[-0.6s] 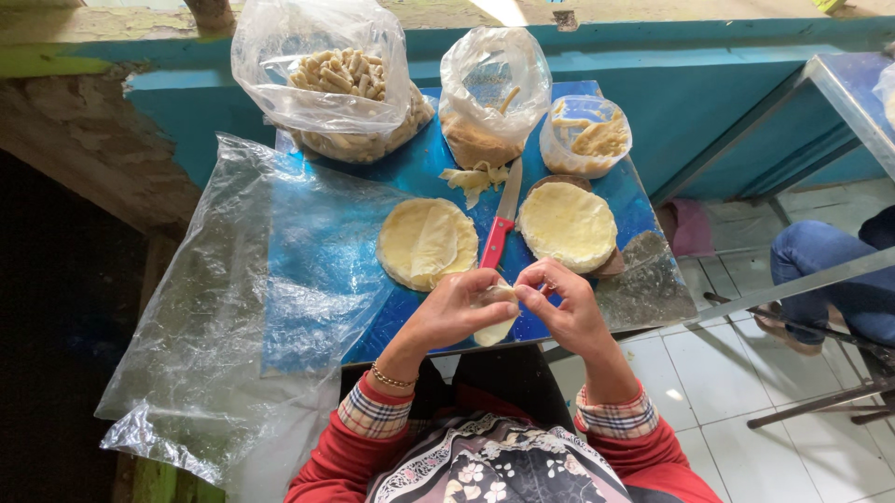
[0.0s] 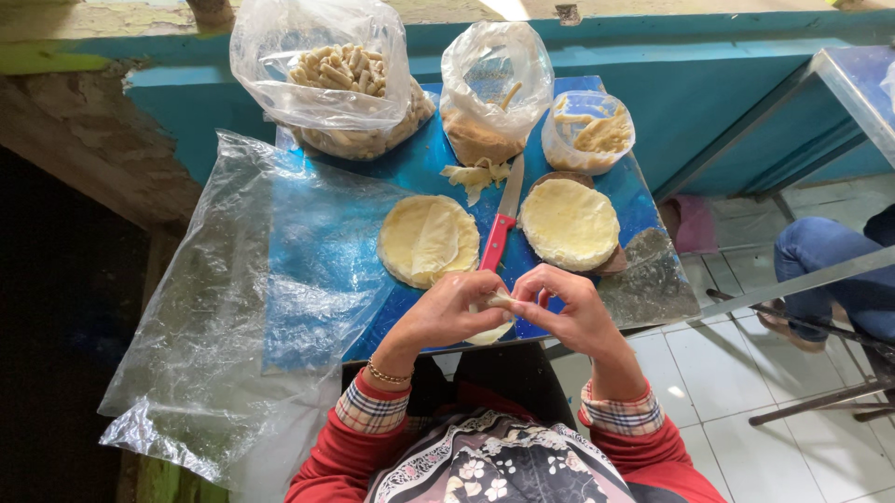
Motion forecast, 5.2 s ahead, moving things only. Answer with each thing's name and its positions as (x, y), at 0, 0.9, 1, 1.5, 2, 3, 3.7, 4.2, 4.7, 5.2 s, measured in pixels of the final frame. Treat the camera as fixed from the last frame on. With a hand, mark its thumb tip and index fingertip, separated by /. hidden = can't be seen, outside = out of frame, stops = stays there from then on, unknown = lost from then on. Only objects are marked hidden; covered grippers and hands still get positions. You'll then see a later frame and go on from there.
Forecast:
thin round pastry wrapper: (492, 313) (484, 301) (484, 295) (487, 297) (494, 310) (562, 285) (575, 216) (595, 183) (575, 213) (570, 213)
left hand: (506, 315)/(499, 304) (494, 294)/(496, 280) (496, 288)/(496, 276) (497, 295)/(502, 277) (492, 286)/(498, 274) (544, 265)/(541, 262) (560, 183)/(559, 172) (572, 154)/(572, 146) (546, 220)/(550, 217) (536, 248)/(546, 250)
right hand: (516, 307)/(520, 299) (511, 302)/(512, 277) (506, 304)/(512, 280) (513, 295)/(513, 286) (507, 301)/(503, 300) (586, 284)/(585, 276) (596, 195)/(600, 195) (630, 166)/(632, 163) (596, 239)/(593, 228) (605, 254)/(597, 238)

